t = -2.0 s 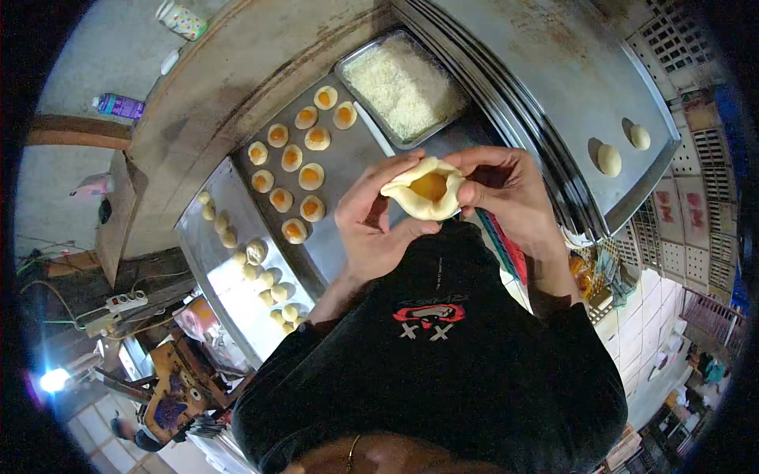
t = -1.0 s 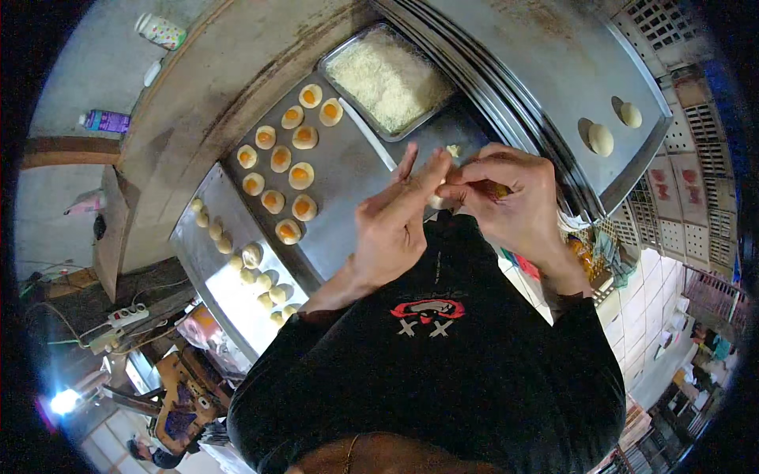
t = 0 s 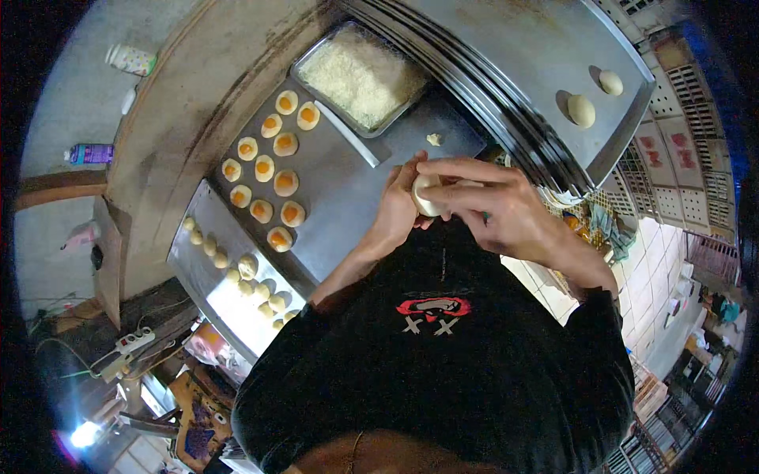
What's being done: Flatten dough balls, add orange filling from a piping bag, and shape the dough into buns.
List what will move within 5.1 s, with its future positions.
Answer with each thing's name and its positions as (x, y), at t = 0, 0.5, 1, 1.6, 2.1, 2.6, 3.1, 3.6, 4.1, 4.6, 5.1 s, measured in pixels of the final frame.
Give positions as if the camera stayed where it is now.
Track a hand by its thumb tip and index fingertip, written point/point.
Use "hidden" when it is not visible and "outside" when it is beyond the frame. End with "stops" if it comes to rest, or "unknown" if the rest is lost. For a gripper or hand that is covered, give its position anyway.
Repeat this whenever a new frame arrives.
orange-filled dough bun: (427, 194) (455, 189) (533, 154) (623, 72) (622, 66) stops
orange-filled dough bun: (292, 213) (292, 213) (292, 213) (292, 213) (292, 213) (292, 213) (294, 201) (283, 201) (258, 237) (261, 236) (287, 249)
left hand: (414, 152)/(443, 179) (453, 143)/(474, 172) (527, 101)/(558, 138) (570, 116)/(557, 95) (416, 136)/(403, 121) (321, 241)/(308, 242) (294, 203)/(289, 201) (262, 233)/(257, 219) (258, 259)/(244, 224) (234, 264)/(233, 231) (298, 257)/(275, 234)
right hand: (455, 208)/(440, 193) (495, 208)/(480, 198) (571, 135)/(560, 125) (626, 77)/(633, 68) (626, 61)/(626, 56) (604, 51)/(613, 48) (489, 59)/(486, 35) (315, 181)/(310, 181) (281, 250)/(255, 210) (300, 231)/(291, 212) (302, 252)/(286, 243)

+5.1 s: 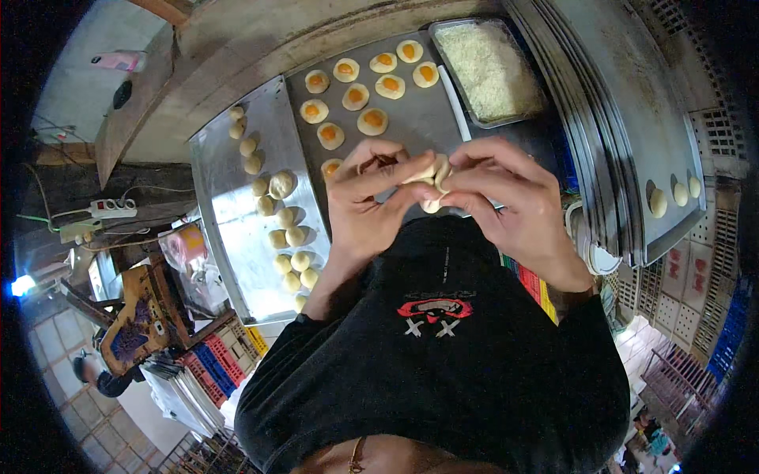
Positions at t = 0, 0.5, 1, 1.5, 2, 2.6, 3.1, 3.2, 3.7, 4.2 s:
orange-filled dough bun: (429, 180) (432, 179) (420, 183) (411, 200) (464, 204) (536, 182) (584, 181) (603, 182) (640, 165) (639, 140)
left hand: (430, 195)/(422, 157) (425, 193)/(425, 169) (404, 178)/(404, 137) (379, 190)/(408, 167) (465, 166)/(474, 188) (522, 133)/(537, 169) (582, 136)/(584, 162) (604, 143)/(607, 166) (640, 152)/(636, 180) (568, 139)/(560, 134)
right hand: (455, 192)/(453, 172) (453, 194)/(447, 174) (434, 192)/(419, 167) (425, 209)/(437, 199) (487, 220)/(478, 206) (558, 199)/(558, 184) (600, 197)/(608, 183) (616, 201)/(621, 191) (647, 172)/(642, 157) (646, 149)/(649, 137)

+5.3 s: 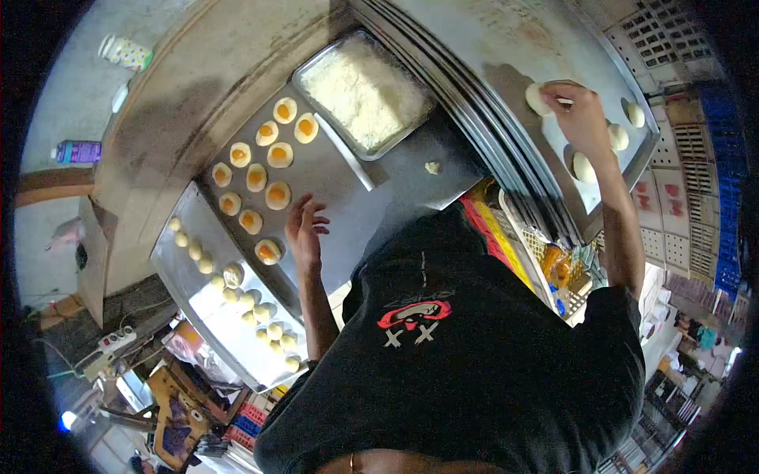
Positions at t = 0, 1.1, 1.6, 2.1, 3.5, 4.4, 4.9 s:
orange-filled dough bun: (268, 251) (328, 189) (336, 149) (300, 220) hidden (337, 311) (339, 286)
left hand: (310, 204)/(314, 198) (290, 223)/(279, 206) (329, 215)/(268, 185) (245, 276)/(248, 245) (285, 329)/(259, 325) (303, 293)/(334, 293) (308, 279)/(340, 270)
right hand: (549, 94)/(545, 86) (349, 173)/(335, 169) (337, 191)/(328, 131) (321, 230)/(307, 207) (265, 320)/(252, 322) (339, 326)/(330, 320) (349, 292)/(337, 289)

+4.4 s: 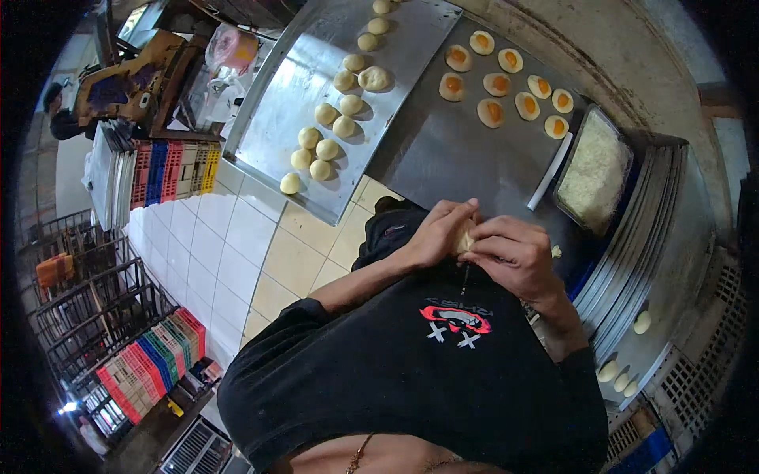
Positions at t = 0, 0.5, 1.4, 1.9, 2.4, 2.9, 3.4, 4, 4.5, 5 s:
orange-filled dough bun: (465, 241) (499, 236) (540, 274) (588, 313) (661, 298) (659, 274) (667, 271) stops
orange-filled dough bun: (452, 87) (452, 87) (452, 87) (452, 87) (452, 87) (452, 87) (449, 85) (477, 132) (470, 126) (514, 149)
left hand: (470, 196)/(480, 229) (497, 201)/(507, 228) (558, 248)/(548, 269) (625, 289)/(599, 321) (624, 298)/(624, 277) (482, 157)/(468, 137) (442, 83)/(438, 83) (445, 132)/(452, 120) (451, 130)/(466, 115) (490, 174)/(494, 118)
right hand: (472, 258)/(479, 248) (511, 254)/(515, 243) (551, 291)/(559, 284) (611, 320)/(612, 310) (655, 301)/(666, 295) (662, 277)/(667, 269) (667, 227)/(677, 210) (501, 140)/(497, 133) (483, 163)/(502, 118) (526, 172)/(536, 137)

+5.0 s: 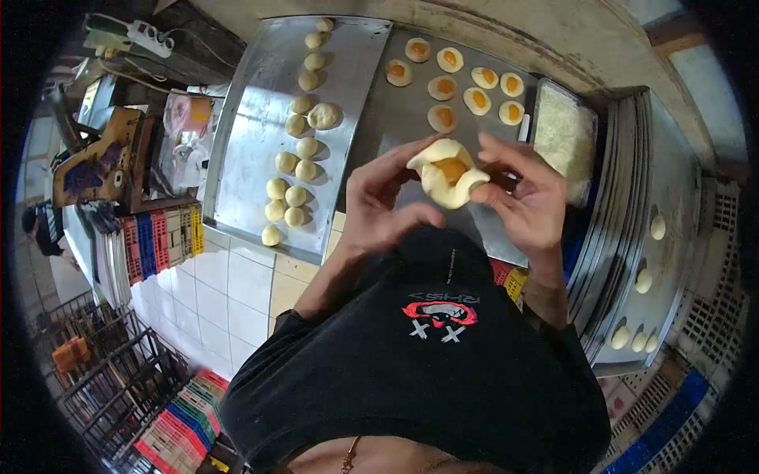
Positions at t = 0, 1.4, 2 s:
orange-filled dough bun: (448, 173) (573, 246) (577, 269)
left hand: (436, 199)/(430, 139) (545, 234)/(569, 205) (571, 217)/(562, 245)
right hand: (473, 185)/(478, 146) (553, 250)/(562, 239) (564, 288)/(573, 280)

